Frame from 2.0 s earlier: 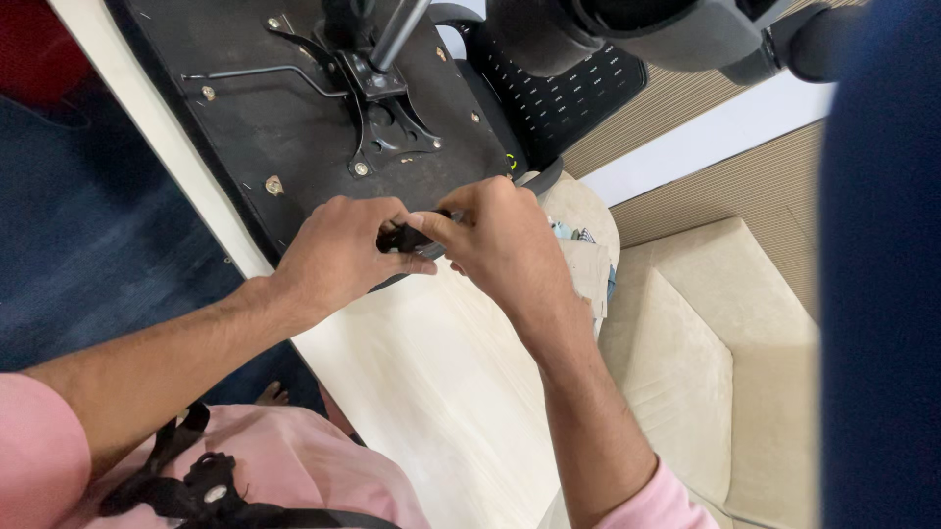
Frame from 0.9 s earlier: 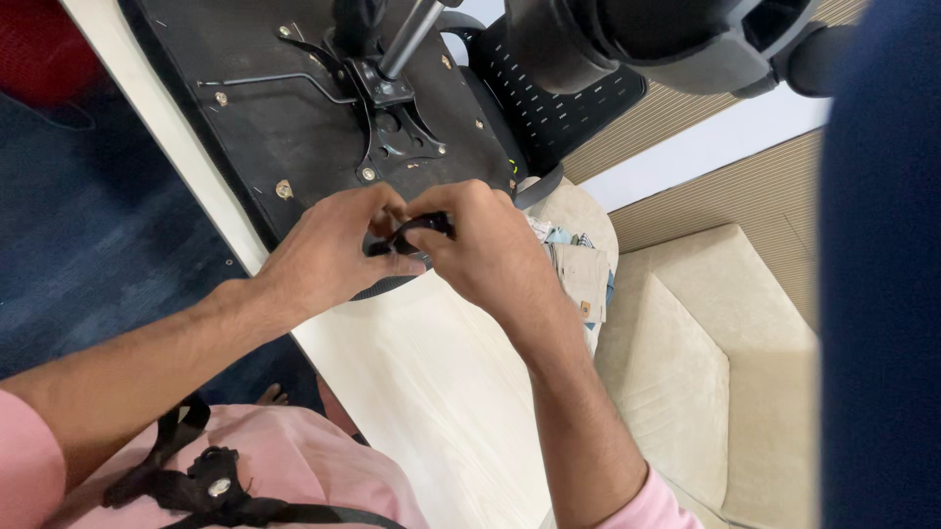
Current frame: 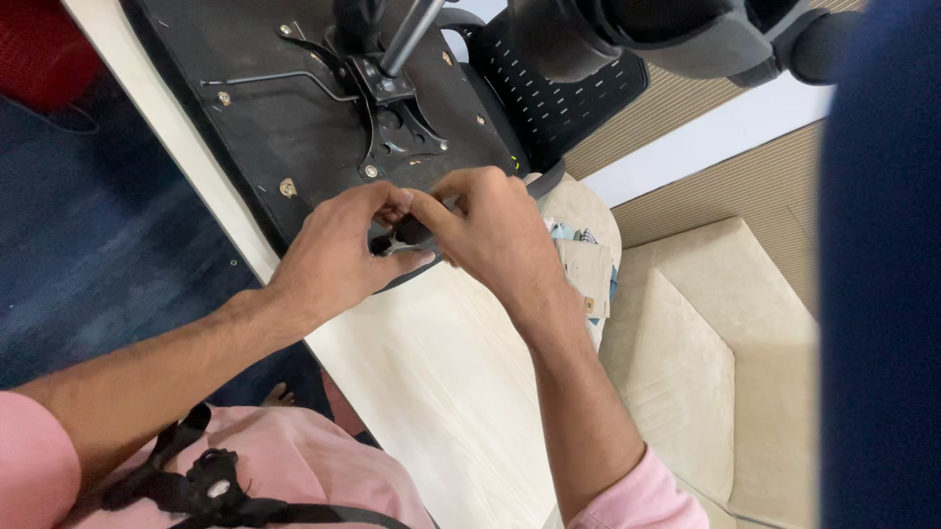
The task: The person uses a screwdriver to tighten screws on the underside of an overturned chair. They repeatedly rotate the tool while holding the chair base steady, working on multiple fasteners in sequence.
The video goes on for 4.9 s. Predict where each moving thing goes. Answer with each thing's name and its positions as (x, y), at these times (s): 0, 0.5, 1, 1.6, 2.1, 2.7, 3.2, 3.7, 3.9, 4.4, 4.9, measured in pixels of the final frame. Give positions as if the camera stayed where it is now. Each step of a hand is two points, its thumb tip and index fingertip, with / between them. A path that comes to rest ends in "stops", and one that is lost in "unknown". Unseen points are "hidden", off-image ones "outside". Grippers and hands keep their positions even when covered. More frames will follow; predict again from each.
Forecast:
left hand: (428, 258)/(403, 219) (419, 265)/(404, 234) (424, 251)/(414, 221) (428, 258)/(415, 227) (430, 254)/(416, 215) (412, 265)/(404, 246) (353, 266)/(347, 265) (344, 274)/(344, 275) stops
right hand: (431, 220)/(442, 228) (422, 212)/(438, 230) (402, 207)/(424, 188) (413, 223)/(408, 201) (425, 229)/(431, 204) (442, 242)/(436, 204) (414, 229)/(426, 206) (391, 223)/(415, 179) (423, 242)/(418, 203) (417, 230)/(429, 216) (413, 223)/(452, 245)

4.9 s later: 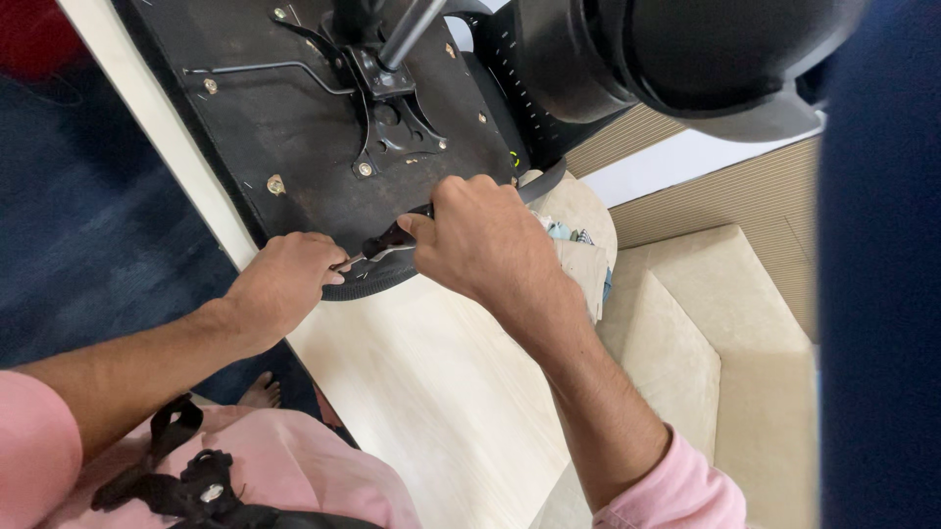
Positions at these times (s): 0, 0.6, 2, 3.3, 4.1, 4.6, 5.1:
right hand: (411, 226)/(451, 249) (387, 211)/(396, 215) (397, 202)/(452, 243) (382, 211)/(428, 239) (397, 234)/(398, 203) (394, 221)/(429, 233) (395, 199)/(448, 245)

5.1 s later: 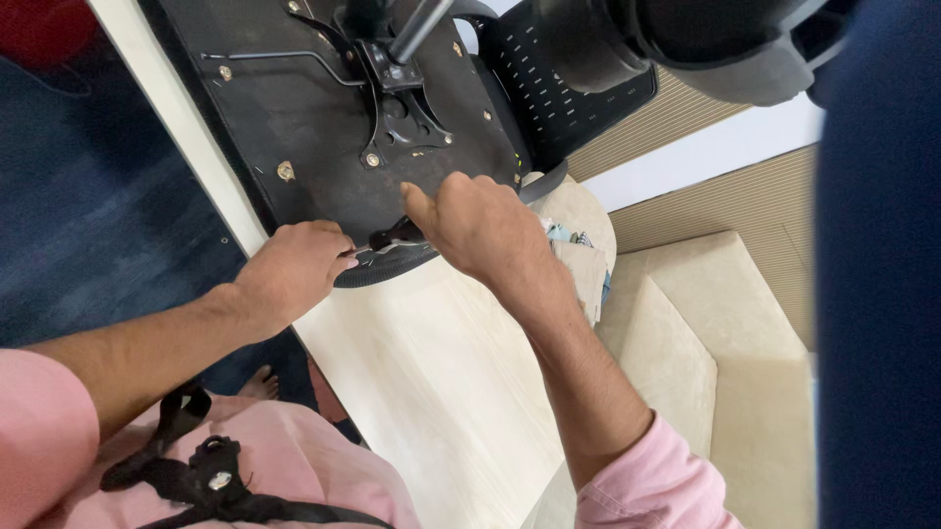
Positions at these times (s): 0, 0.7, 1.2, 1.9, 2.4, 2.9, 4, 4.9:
black-handled screwdriver: (400, 232) (390, 216) (379, 233) (394, 226) (384, 222) (408, 216) (415, 213) (404, 224)
left hand: (354, 260)/(339, 267) (352, 258)/(338, 262) (362, 260)/(341, 264) (360, 257)/(346, 262) (358, 255)/(346, 260) (405, 244)/(395, 230) (427, 237)/(417, 235) (423, 244)/(406, 245)
right hand: (408, 192)/(457, 240) (386, 223)/(401, 194) (370, 195)/(426, 227) (388, 247)/(420, 233) (379, 201)/(441, 229) (393, 221)/(411, 171) (397, 211)/(420, 191) (406, 224)/(444, 233)

